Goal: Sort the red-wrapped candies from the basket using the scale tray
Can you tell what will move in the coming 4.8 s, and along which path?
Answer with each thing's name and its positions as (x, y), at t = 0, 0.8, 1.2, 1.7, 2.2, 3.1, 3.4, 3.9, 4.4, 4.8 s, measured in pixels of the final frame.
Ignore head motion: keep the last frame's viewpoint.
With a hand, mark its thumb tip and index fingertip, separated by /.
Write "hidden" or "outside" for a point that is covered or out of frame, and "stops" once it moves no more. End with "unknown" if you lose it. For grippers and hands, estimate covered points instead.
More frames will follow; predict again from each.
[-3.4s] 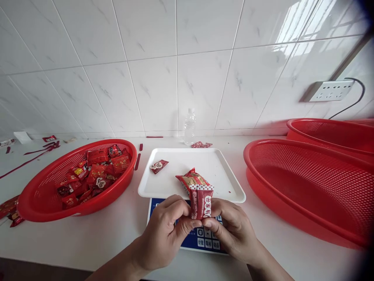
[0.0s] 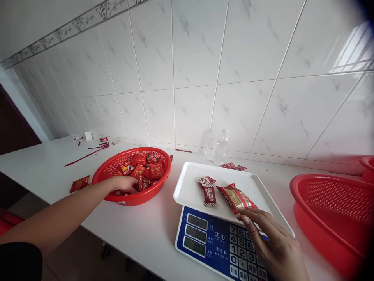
dark red candy with dotted ends: (210, 195) (210, 195) (210, 195) (210, 195) (210, 195) (210, 195) (210, 195) (210, 195) (210, 212) hidden
large red and gold candy packet: (236, 198) (236, 198) (236, 198) (236, 198) (236, 198) (241, 191) (289, 186) outside stops
small bunch of red and gold candies: hidden (198, 173) (210, 177) (218, 179) (211, 179) stops
left hand: (139, 195)/(137, 192) (202, 165)/(204, 168) (213, 175)/(216, 169) (224, 171)/(222, 166) (186, 157)/(193, 155) (178, 189)/(185, 187) (178, 187)/(184, 186) stops
right hand: (243, 218)/(237, 216) (247, 215)/(239, 215) (248, 214)/(240, 214) (250, 210)/(240, 206) (251, 207)/(243, 203) (241, 194)/(238, 185) (292, 187)/(289, 177) (216, 212)/(211, 193) (202, 215)/(205, 208) (269, 181)/(273, 188)

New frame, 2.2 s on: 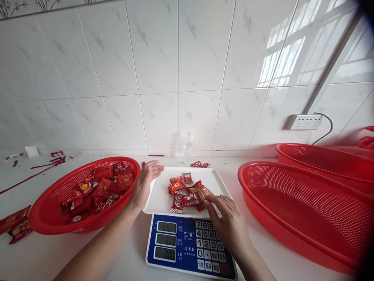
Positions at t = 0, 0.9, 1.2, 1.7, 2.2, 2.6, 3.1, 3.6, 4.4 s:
dark red candy with dotted ends: (178, 203) (178, 203) (178, 203) (178, 203) (178, 214) hidden hidden hidden hidden
large red and gold candy packet: (203, 194) (203, 188) (235, 177) (283, 211) stops
small bunch of red and gold candies: (180, 183) (180, 183) (180, 183) (180, 183) (180, 183) (180, 183) (180, 183) (175, 184) (234, 174)
left hand: (150, 165)/(159, 162) (144, 200)/(152, 196) (143, 197)/(151, 195) (140, 198)/(148, 195) (142, 198)/(150, 196) (142, 197)/(150, 197) (141, 197)/(150, 196) (141, 194)/(149, 194) (144, 196)/(151, 196)
right hand: (208, 201)/(203, 199) (203, 191)/(200, 182) (235, 177)/(234, 169) (182, 214)/(178, 195) (171, 219)/(173, 212) (220, 175)/(224, 180) (215, 179)/(216, 168) (170, 192)/(168, 184) (230, 163)/(233, 171)

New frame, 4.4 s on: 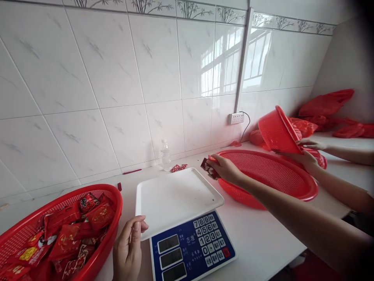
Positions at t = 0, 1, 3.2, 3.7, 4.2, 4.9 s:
handful of assorted red candies: hidden hidden hidden (81, 261) (101, 212) (177, 201)
left hand: (138, 223)/(144, 220) (137, 223)/(143, 220) (96, 265)/(98, 257) (85, 277)/(88, 267) (112, 199)/(111, 197) (177, 183)/(175, 177)
right hand: (206, 160)/(210, 166) (239, 162)/(240, 159) unknown

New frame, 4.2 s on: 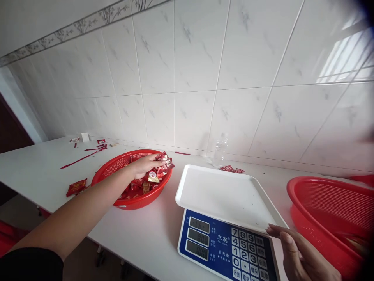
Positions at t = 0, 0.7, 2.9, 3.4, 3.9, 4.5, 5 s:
handful of assorted red candies: (159, 168) (220, 194) stops
bright red candy with gold lettering: hidden hidden hidden (134, 190) (146, 180) (189, 173) (214, 205)
left hand: (169, 163)/(168, 161) (227, 179)/(226, 173) unknown

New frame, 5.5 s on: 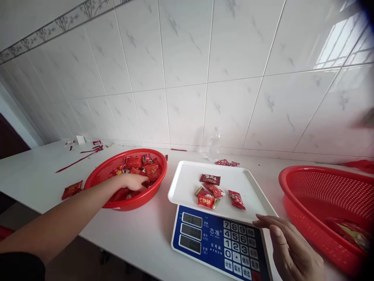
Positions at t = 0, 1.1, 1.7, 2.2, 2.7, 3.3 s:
red candy with white label: hidden (140, 176) (161, 165) (193, 179) (193, 179) hidden
left hand: (148, 191)/(152, 184) (143, 176)/(154, 168) (161, 169)/(169, 155) (202, 173)/(214, 156) (158, 165)/(160, 157) (223, 181)/(219, 165)

